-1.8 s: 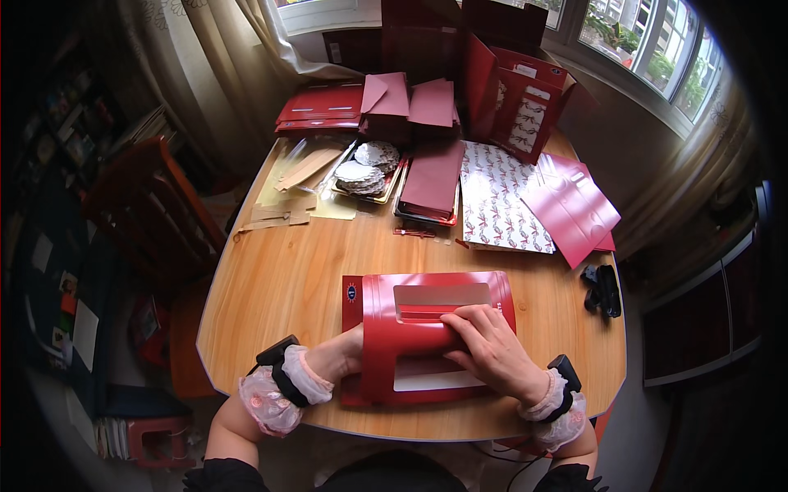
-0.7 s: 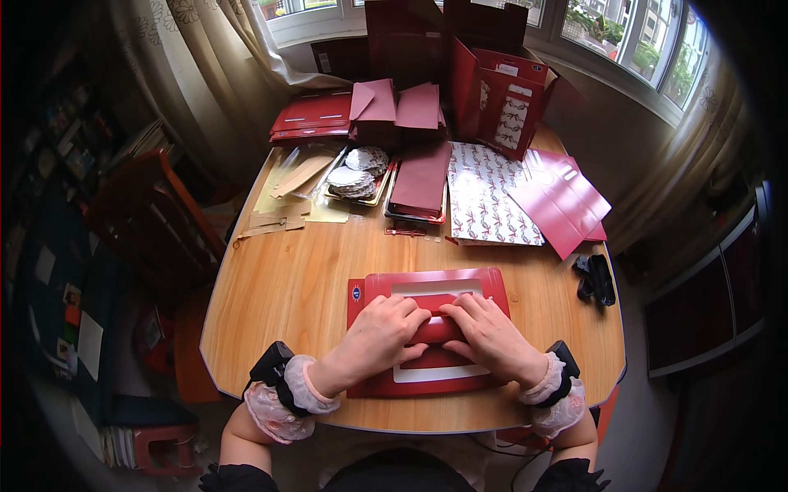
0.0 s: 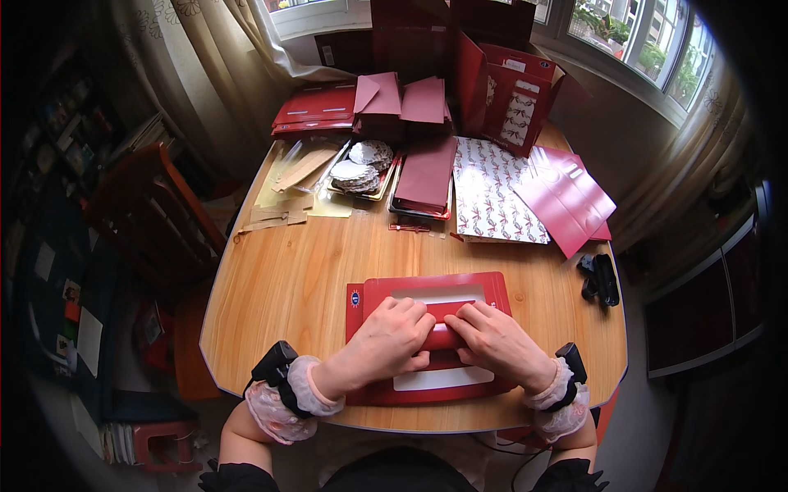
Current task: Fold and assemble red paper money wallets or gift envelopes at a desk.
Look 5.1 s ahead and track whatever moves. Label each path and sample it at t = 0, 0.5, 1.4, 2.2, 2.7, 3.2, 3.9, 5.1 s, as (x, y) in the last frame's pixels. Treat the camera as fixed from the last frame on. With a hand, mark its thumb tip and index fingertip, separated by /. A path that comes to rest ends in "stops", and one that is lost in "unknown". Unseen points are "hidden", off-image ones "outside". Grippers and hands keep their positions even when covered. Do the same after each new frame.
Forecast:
red cardboard money wallet sleeve with two windows: (432, 337) (431, 347) (431, 355) stops
left hand: (425, 353)/(425, 328) (419, 358)/(425, 334) (418, 367)/(428, 340) (411, 368)/(422, 345) (409, 372)/(422, 341) (415, 373)/(426, 338) (412, 370)/(421, 340) (412, 363)/(426, 339)
right hand: (462, 349)/(452, 321) (467, 359)/(456, 330) (466, 366)/(457, 341) (459, 367)/(455, 342) (461, 369)/(452, 340) (458, 369)/(448, 340) (457, 358)/(455, 352) (455, 357)/(452, 352)

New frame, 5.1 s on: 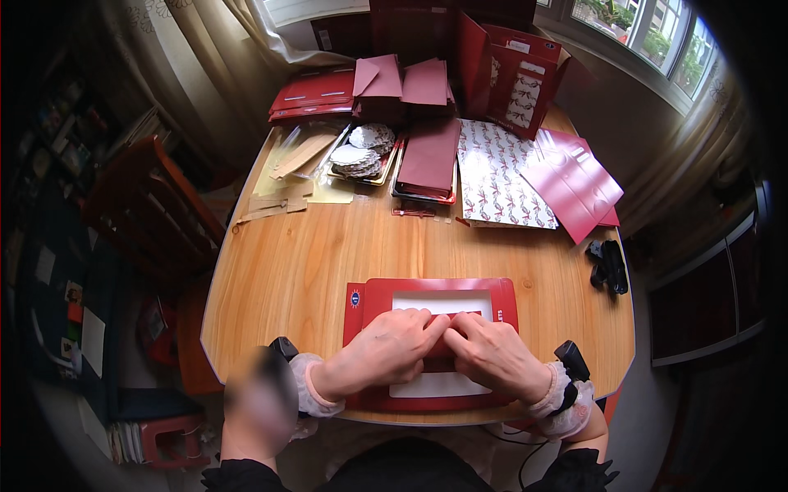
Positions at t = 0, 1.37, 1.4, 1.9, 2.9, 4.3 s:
left hand: (418, 353)/(432, 328) (418, 365)/(419, 339) (417, 365)/(419, 341) (420, 366)/(418, 345) (426, 359)/(425, 342) (416, 359)/(419, 344)
right hand: (462, 346)/(459, 341) (457, 366)/(457, 348) (457, 365)/(458, 348) (456, 371)/(458, 354) (459, 366)/(459, 353) (461, 361)/(466, 358)

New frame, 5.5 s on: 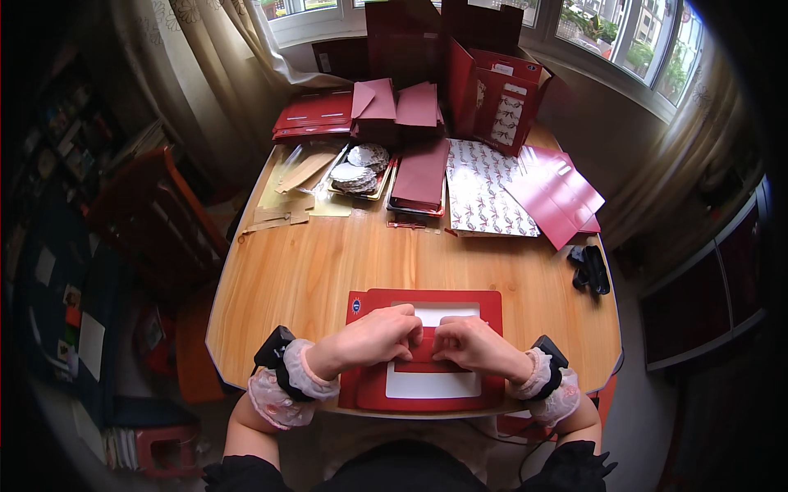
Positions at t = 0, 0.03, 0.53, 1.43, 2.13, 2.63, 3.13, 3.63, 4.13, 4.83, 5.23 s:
red cardboard money wallet sleeve with two windows: (426, 348) (427, 349) (426, 348) (424, 346) (425, 346) (425, 350) (428, 348) (434, 303) (470, 337) (428, 338) (422, 341)
left hand: (408, 356)/(411, 343) (408, 356)/(411, 343) (409, 356)/(413, 338) (411, 354)/(416, 333) (408, 358)/(418, 332) (409, 310)/(412, 291) (405, 294)/(406, 281) (312, 219)/(307, 205) (324, 224)/(319, 209) (355, 234)/(370, 246) (383, 277)/(386, 266)
right hand: (437, 357)/(439, 348) (436, 356)/(439, 348) (441, 355)/(441, 352) (429, 360)/(433, 354) (427, 361)/(436, 347) (439, 365)/(438, 331) (445, 362)/(436, 337) (469, 327)/(477, 308) (475, 328)/(513, 320) (456, 344)/(455, 328) (447, 353)/(443, 340)

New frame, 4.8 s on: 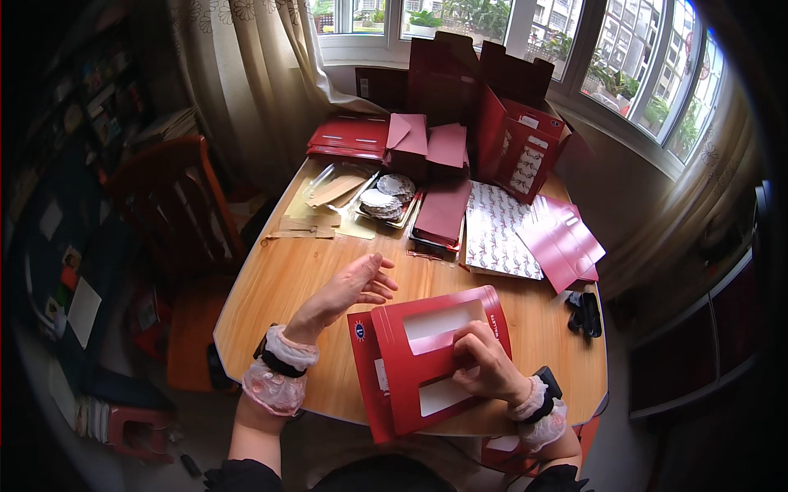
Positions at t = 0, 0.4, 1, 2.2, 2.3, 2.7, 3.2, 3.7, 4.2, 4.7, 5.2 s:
red cardboard money wallet sleeve with two windows: (435, 359) (427, 362) (426, 360) (424, 325) (422, 326) (422, 336) (427, 354) (434, 352) (437, 345) (449, 347) (449, 353)
left hand: (380, 255)/(391, 269) (400, 298)/(402, 289) (408, 327)/(409, 311) (421, 332)/(427, 295) (422, 332)/(423, 289) (430, 344)/(418, 290) (416, 317)/(415, 299) (388, 296)/(390, 285) (391, 289)/(388, 272) (395, 289)/(401, 281) (400, 286)/(414, 279)
right hand: (460, 368)/(461, 352) (449, 376)/(447, 363) (456, 367)/(454, 354) (505, 303)/(507, 298) (502, 303)/(503, 296) (484, 311)/(496, 298) (484, 313)/(495, 301) (493, 310)/(505, 297) (497, 311)/(507, 298) (508, 304)/(518, 290) (512, 311)/(530, 288)

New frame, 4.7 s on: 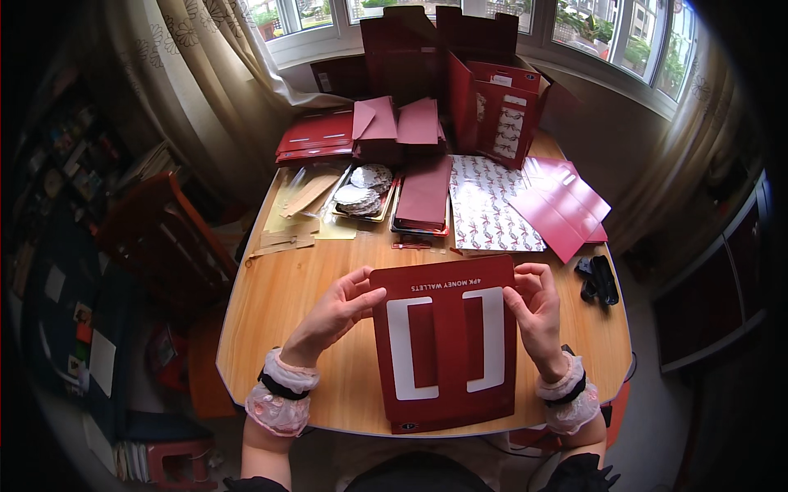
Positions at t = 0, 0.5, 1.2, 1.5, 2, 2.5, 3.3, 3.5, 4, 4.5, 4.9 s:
red cardboard money wallet sleeve with two windows: (448, 343) (446, 353) (437, 359) (450, 361) (471, 260) (449, 248) (450, 274) (460, 346) (436, 353) (439, 317) (441, 303)
left hand: (380, 291)/(387, 280) (381, 289)/(396, 278) (384, 295)/(376, 296) (396, 368)/(368, 354) (369, 325)/(389, 338) (411, 329)/(415, 318) (407, 312)/(418, 296) (413, 362)/(454, 366) (407, 272)/(422, 264) (421, 230)/(431, 226) (413, 217)/(426, 215)
right hand: (507, 287)/(517, 270) (512, 296)/(528, 267) (503, 320)/(512, 282) (537, 335)/(575, 316) (561, 346)/(555, 347) (506, 314)/(507, 319) (527, 311)/(539, 307) (556, 350)/(585, 343) (501, 311)/(505, 268) (508, 259)/(494, 224) (490, 260)/(478, 223)

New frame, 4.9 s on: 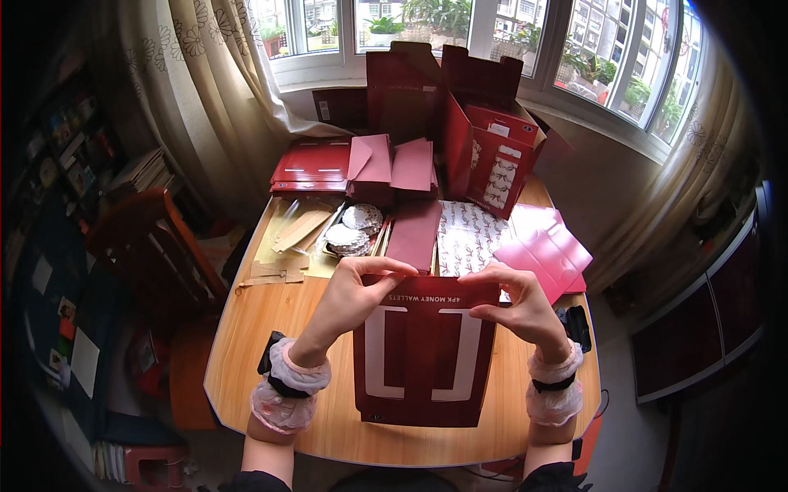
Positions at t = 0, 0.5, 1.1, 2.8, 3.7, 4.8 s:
red cardboard money wallet sleeve with two windows: (422, 353) (423, 358) (413, 362) (414, 372) (414, 379) (409, 378)
left hand: (402, 272)/(414, 270) (396, 285)/(413, 282) (400, 287)/(414, 283) (403, 322)/(421, 291) (409, 329)/(424, 299) (405, 329)/(421, 299)
right hand: (470, 316)/(462, 282) (464, 314)/(456, 280) (462, 319)/(460, 288) (464, 327)/(467, 300) (452, 333)/(454, 305) (449, 334)/(454, 305)

